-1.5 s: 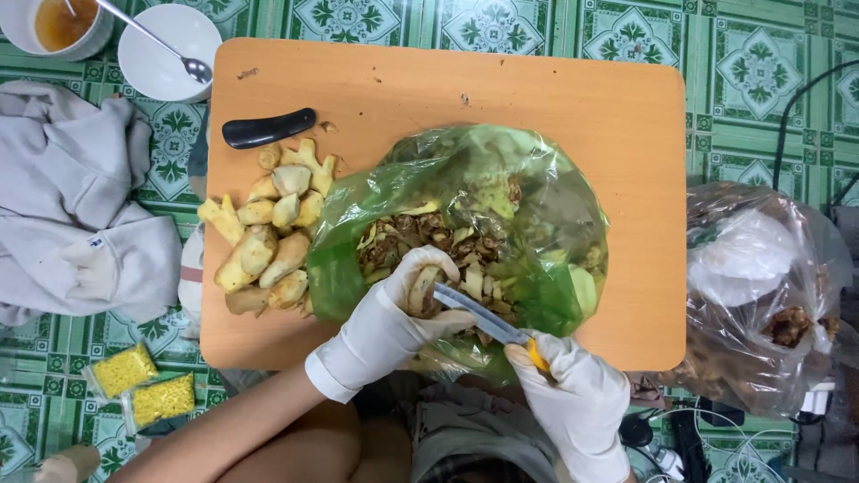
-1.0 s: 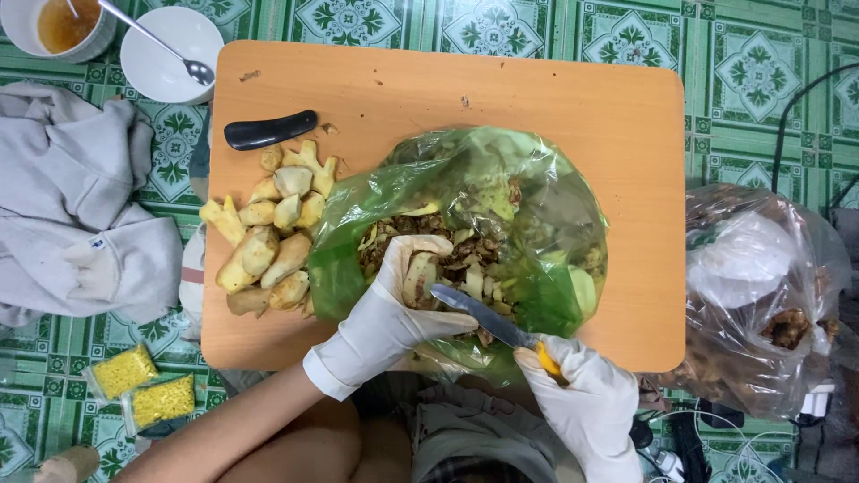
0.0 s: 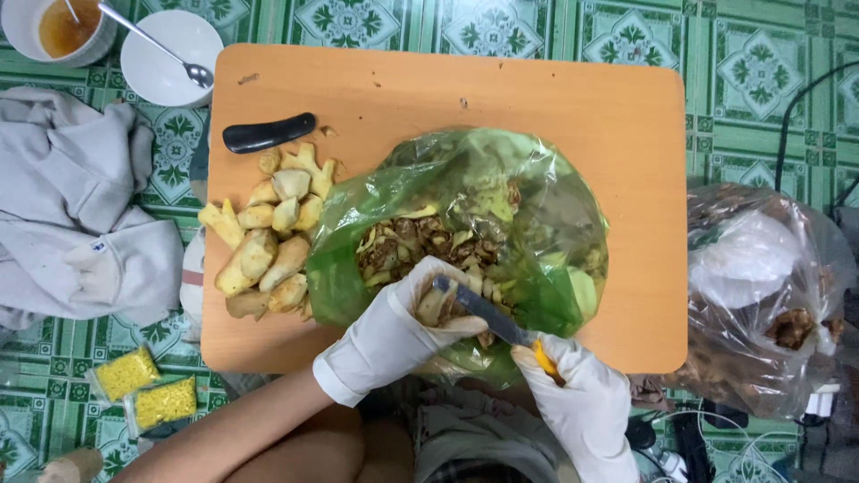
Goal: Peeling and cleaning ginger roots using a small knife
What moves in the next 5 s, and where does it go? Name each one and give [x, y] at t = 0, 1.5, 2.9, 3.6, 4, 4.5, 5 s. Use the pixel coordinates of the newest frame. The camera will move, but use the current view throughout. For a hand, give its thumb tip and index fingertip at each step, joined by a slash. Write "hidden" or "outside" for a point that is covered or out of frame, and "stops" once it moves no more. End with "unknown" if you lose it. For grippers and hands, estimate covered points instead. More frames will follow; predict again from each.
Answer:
small knife with yellow handle: [505, 326] [493, 332] [505, 352] [494, 332] [495, 333] [503, 319] [524, 307]
partly peeled ginger piece: [435, 303] [430, 302] [430, 299] [431, 289] [436, 292] [426, 287] [424, 258]
left hand: [479, 335]/[465, 293] [466, 336]/[459, 298] [439, 352]/[467, 279] [456, 351]/[464, 280] [467, 349]/[465, 291] [470, 324]/[457, 275] [396, 257]/[433, 230]
right hand: [525, 359]/[538, 342] [514, 360]/[526, 350] [529, 375]/[535, 369] [521, 356]/[537, 343] [518, 358]/[535, 344] [515, 348]/[535, 335] [540, 343]/[559, 326]

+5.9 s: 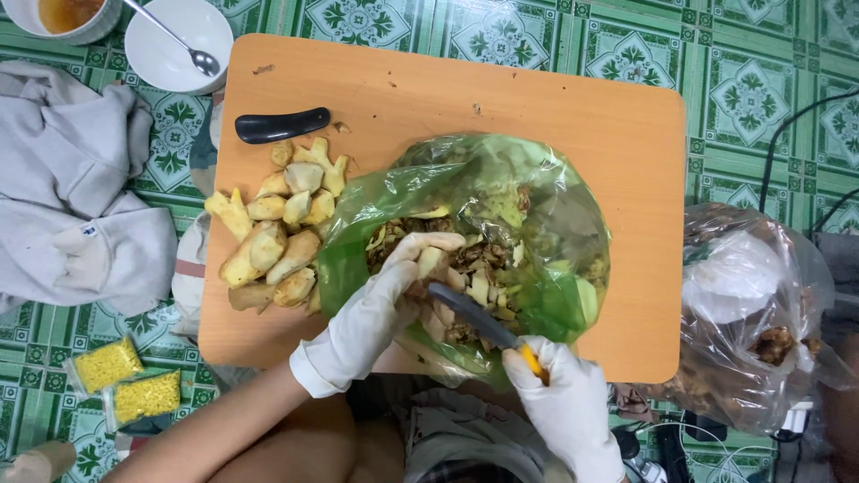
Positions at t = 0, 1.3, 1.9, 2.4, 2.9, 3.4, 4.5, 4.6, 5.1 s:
small knife with yellow handle: [491, 329] [490, 320] [488, 341] [495, 347] [492, 324] [495, 343] [500, 325] [498, 333] [495, 332]
partly peeled ginger piece: [429, 267] [428, 282] [440, 285] [443, 298] [431, 296] [440, 289] [433, 278] [435, 281] [436, 289]
left hand: [424, 260]/[458, 239] [462, 319]/[462, 270] [464, 359]/[471, 254] [468, 358]/[475, 288] [469, 330]/[467, 280] [437, 338]/[470, 262] [466, 332]/[461, 245] [464, 335]/[463, 242] [470, 335]/[469, 277]
right hand: [514, 359]/[518, 368] [506, 344]/[520, 352] [510, 366]/[526, 376] [514, 369]/[538, 389] [507, 356]/[517, 374] [514, 369]/[536, 387] [509, 357]/[517, 368] stops

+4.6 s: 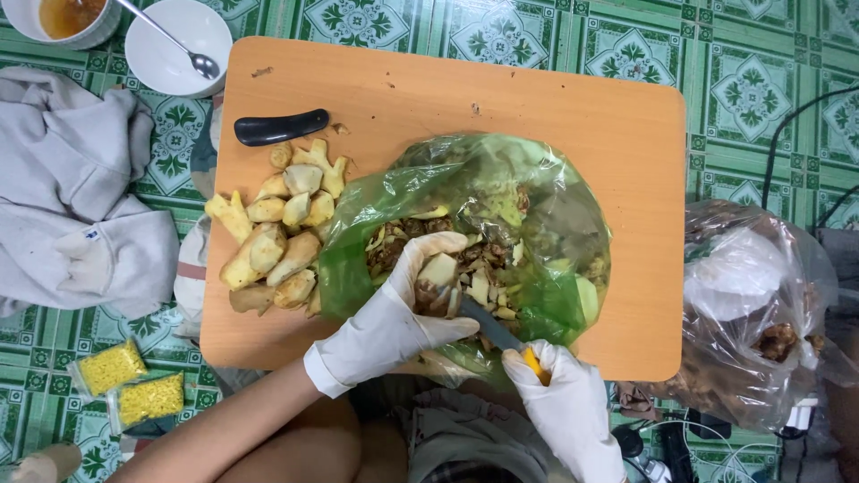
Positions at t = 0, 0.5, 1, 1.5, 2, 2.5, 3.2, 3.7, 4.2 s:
small knife with yellow handle: [499, 333] [497, 331] [497, 331] [490, 317] [496, 342] [491, 324] [509, 350] [508, 331] [514, 332]
partly peeled ginger piece: [435, 280] [436, 288] [438, 289] [429, 281] [438, 286] [431, 285] [448, 303] [436, 296] [440, 302]
left hand: [464, 334]/[462, 242] [470, 334]/[469, 277] [473, 335]/[470, 276] [470, 313]/[460, 265] [465, 344]/[469, 272] [469, 319]/[458, 273] [464, 346]/[474, 288] [471, 317]/[469, 290] [475, 329]/[469, 297]
right hand: [512, 361]/[524, 373] [511, 360]/[522, 372] [508, 358]/[523, 363] [502, 348]/[511, 359] [509, 365]/[523, 373] [503, 351]/[517, 360] [526, 373]/[538, 378] [521, 351]/[538, 362] [527, 358]/[543, 370]

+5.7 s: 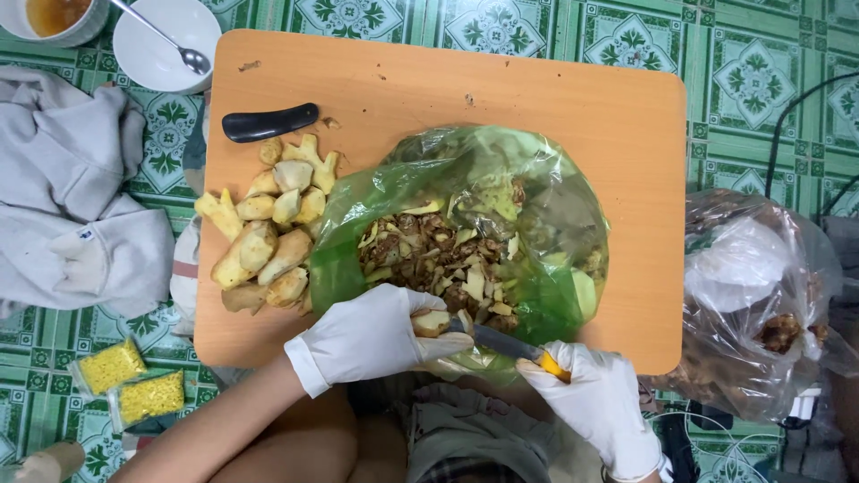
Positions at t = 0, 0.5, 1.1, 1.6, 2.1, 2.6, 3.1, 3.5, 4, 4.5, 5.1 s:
small knife with yellow handle: [510, 346] [509, 342] [503, 350] [513, 321] [489, 342] [496, 339] [516, 327] [517, 336] [518, 336] [513, 327] [478, 332]
partly peeled ginger piece: [429, 322] [433, 313] [439, 307] [432, 298] [439, 303] [439, 303] [437, 298] [434, 286] [415, 268] [429, 281] [433, 283]
left hand: [460, 348]/[438, 341] [465, 336]/[421, 338] [473, 360]/[440, 306] [462, 328]/[437, 299] [438, 337]/[441, 312] [461, 340]/[462, 306] [438, 313]/[455, 291] [427, 297]/[445, 261] [424, 294]/[438, 244] [422, 306]/[459, 263] [442, 340]/[467, 263]
right hand: [528, 365]/[552, 377] [524, 365]/[540, 381] [522, 373]/[534, 380] [522, 352]/[527, 356] [511, 363]/[524, 365] [514, 356]/[534, 369] [530, 351]/[542, 359] [533, 362]/[555, 360] [533, 367]/[549, 366] [526, 352]/[534, 354] [502, 351]/[517, 358]

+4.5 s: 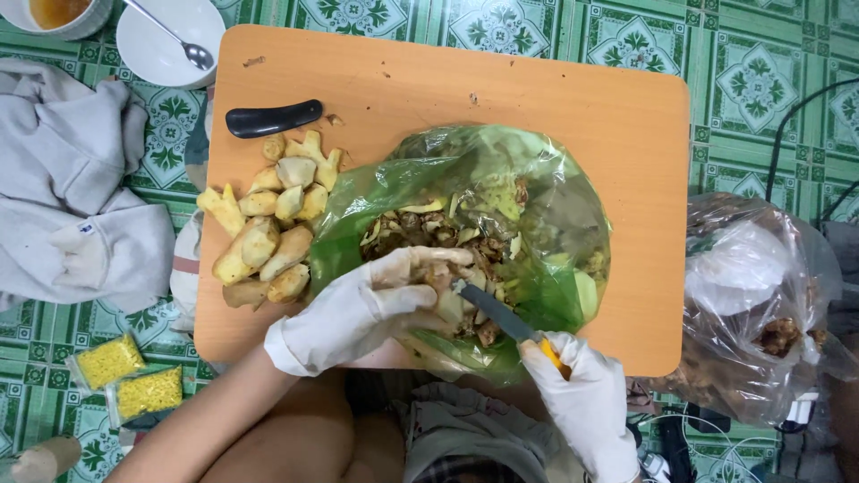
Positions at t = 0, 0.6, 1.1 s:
small knife with yellow handle: [515, 326] [481, 330] [492, 320]
left hand: [426, 303]/[464, 260] [446, 337]/[471, 261] [467, 326]/[471, 278]
right hand: [528, 351]/[537, 353] [505, 350]/[520, 356] [505, 347]/[518, 344]

